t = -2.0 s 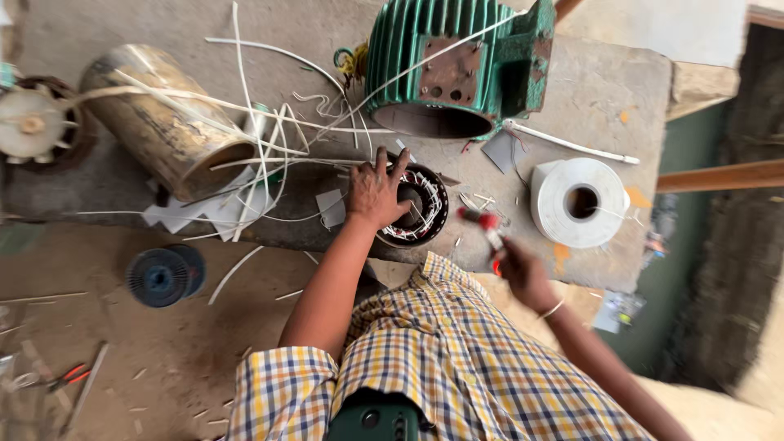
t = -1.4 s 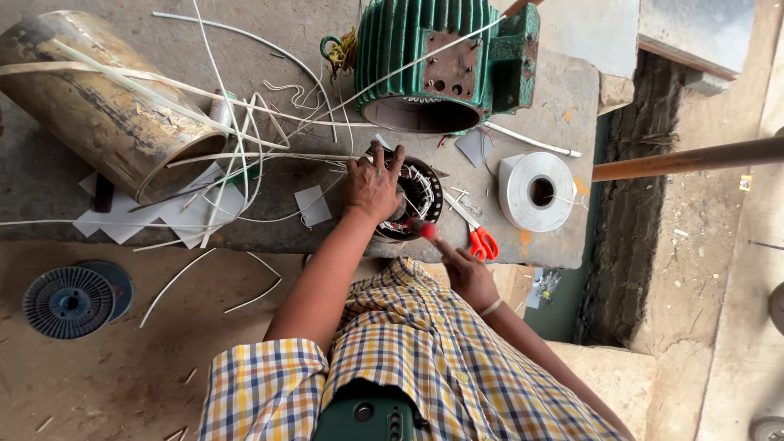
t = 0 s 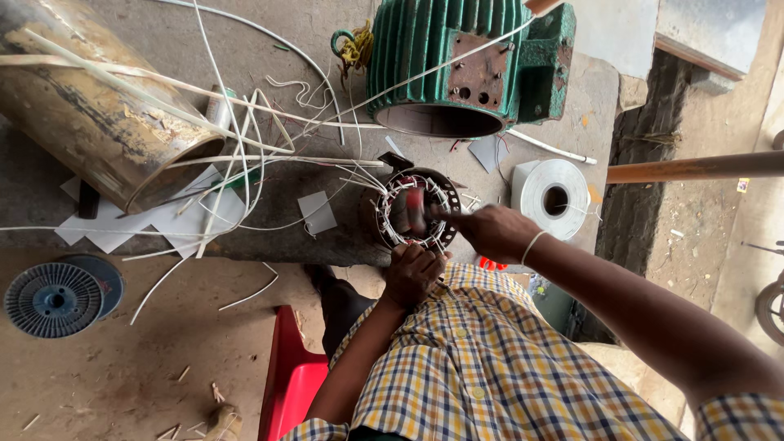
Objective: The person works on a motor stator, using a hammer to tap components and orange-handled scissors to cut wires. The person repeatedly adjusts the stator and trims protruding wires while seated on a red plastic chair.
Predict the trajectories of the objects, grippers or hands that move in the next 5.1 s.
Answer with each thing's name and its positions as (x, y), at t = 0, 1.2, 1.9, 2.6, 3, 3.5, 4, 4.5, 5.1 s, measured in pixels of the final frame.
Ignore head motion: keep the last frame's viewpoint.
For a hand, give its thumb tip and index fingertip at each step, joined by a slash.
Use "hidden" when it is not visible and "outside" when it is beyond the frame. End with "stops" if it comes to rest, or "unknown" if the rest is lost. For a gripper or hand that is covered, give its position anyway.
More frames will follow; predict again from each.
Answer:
red-headed hammer: (435, 214) (458, 229) (490, 209) stops
orange-handled scissors: (489, 260) (489, 260) (489, 260) (508, 241) (531, 275) (510, 251) (508, 246) (513, 243) (477, 191)
left hand: (450, 257)/(442, 261) (438, 253)/(438, 252) (432, 261)/(432, 251) (418, 226)/(415, 228) (420, 224)/(416, 224) (413, 226)/(411, 221) (415, 229)/(412, 235) (413, 230)/(411, 228) (412, 232)/(407, 227)
right hand: (456, 227)/(438, 211) (481, 252)/(459, 231) (485, 249)/(486, 240) (508, 273)/(511, 255) (563, 306)/(535, 299) (535, 267)/(520, 293) (541, 265)/(520, 290) (531, 264)/(520, 294) (504, 219)/(515, 251)

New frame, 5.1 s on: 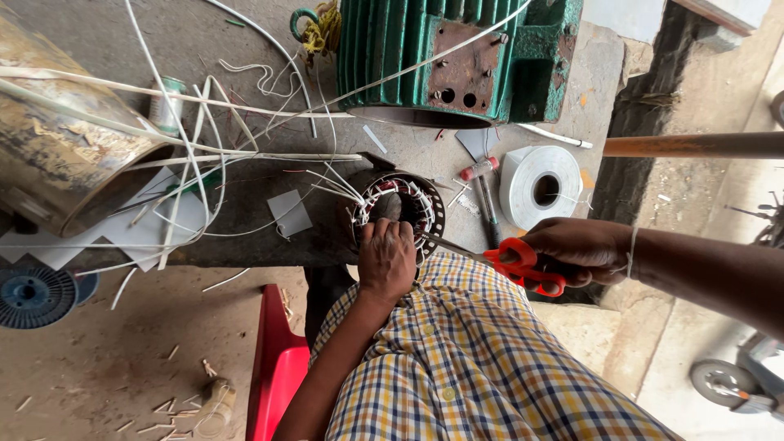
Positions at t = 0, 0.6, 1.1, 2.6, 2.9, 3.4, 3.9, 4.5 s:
orange-handled scissors: (492, 260) (477, 244) (473, 238) (477, 266) (481, 265) (488, 266) (493, 273) (541, 273)
right hand: (512, 242)/(522, 278) (501, 229)/(505, 263) (489, 222)/(507, 254) (491, 261)/(486, 289) (491, 261)/(485, 288) (483, 257)/(485, 286) (493, 261)/(486, 289) (563, 277)/(533, 285)

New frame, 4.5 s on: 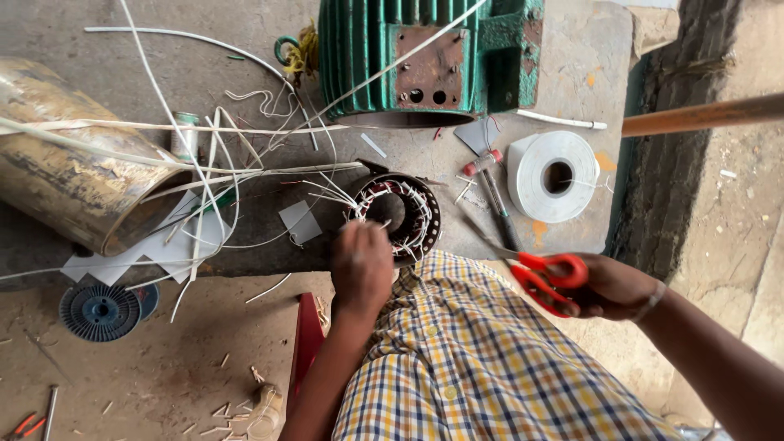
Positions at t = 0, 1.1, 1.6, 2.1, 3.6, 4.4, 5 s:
orange-handled scissors: (517, 260) (489, 216) stops
left hand: (386, 241)/(376, 232) (389, 242)/(393, 234) (414, 236)/(399, 238) (423, 241)/(403, 241) (416, 237)/(402, 242) stops
right hand: (552, 264)/(525, 275) (440, 259)/(436, 253) (448, 272)/(440, 266) (418, 218)/(428, 212) (402, 205)/(410, 203) (403, 220)/(398, 214) (407, 223)/(394, 213)

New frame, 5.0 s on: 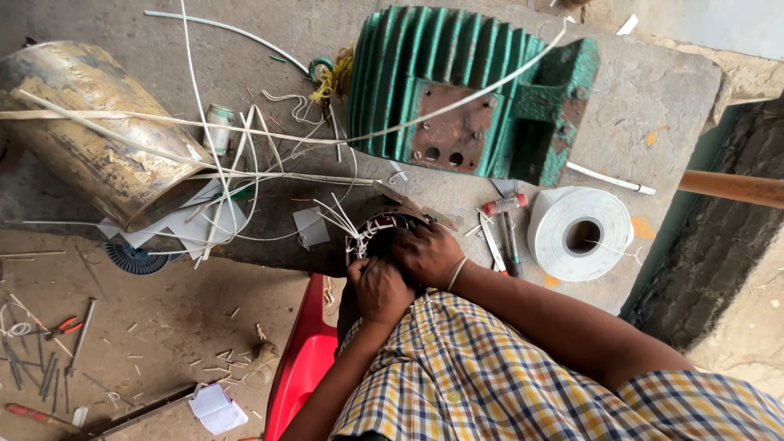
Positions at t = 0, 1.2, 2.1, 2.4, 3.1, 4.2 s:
right hand: (406, 259)/(395, 246) (413, 285)/(425, 290) (420, 269)/(421, 264) (414, 255)/(408, 245) (421, 258)/(432, 254) (400, 245)/(407, 242)

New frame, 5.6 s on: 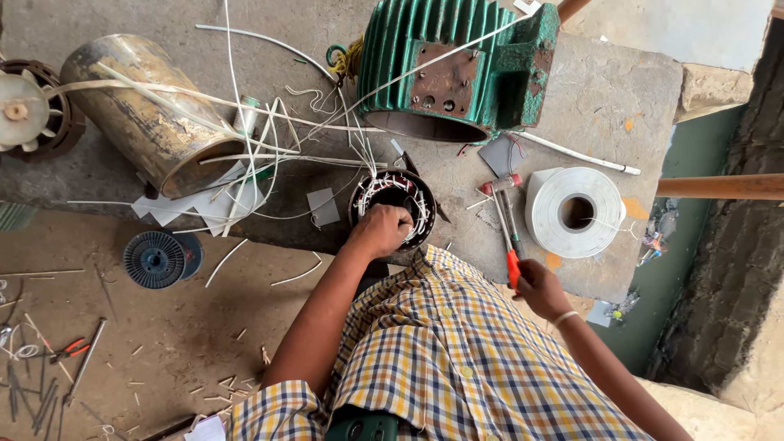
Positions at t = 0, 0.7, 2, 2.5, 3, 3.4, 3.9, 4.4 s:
orange-handled scissors: (511, 254) (482, 280) (460, 277) (450, 275) (449, 255) (515, 271) (498, 257) (496, 244)
right hand: (515, 276)/(514, 265) (523, 276)/(507, 301) (494, 275)/(479, 299) (472, 280)/(476, 304) (481, 298)/(460, 274) (519, 293)/(527, 288) (502, 281)/(510, 268) (504, 268)/(510, 250)

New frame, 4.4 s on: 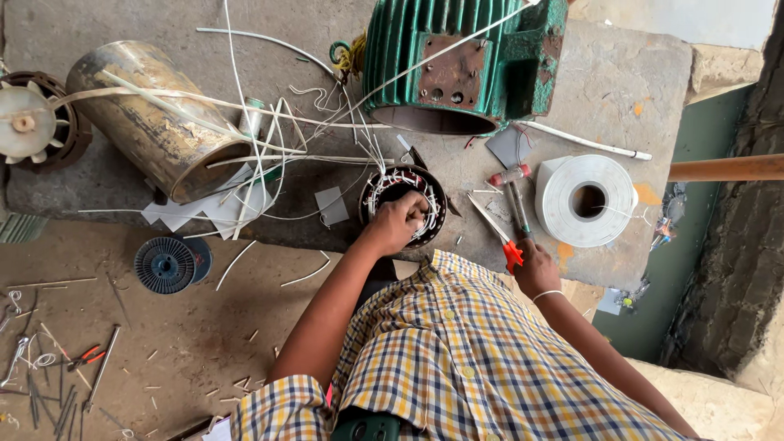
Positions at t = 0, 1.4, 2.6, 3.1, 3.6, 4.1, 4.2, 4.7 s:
orange-handled scissors: (505, 240) (470, 262) stops
left hand: (417, 221)/(419, 212) (395, 236)/(394, 229) (419, 232)/(410, 237) (423, 232)/(417, 233) (434, 228)/(412, 226) stops
right hand: (513, 264)/(519, 246) (421, 210)/(414, 213) (410, 205)/(412, 203) (441, 241)/(443, 238) (447, 251)/(443, 243) (425, 212)/(420, 209) (434, 212)/(427, 211) (413, 208)/(408, 196)

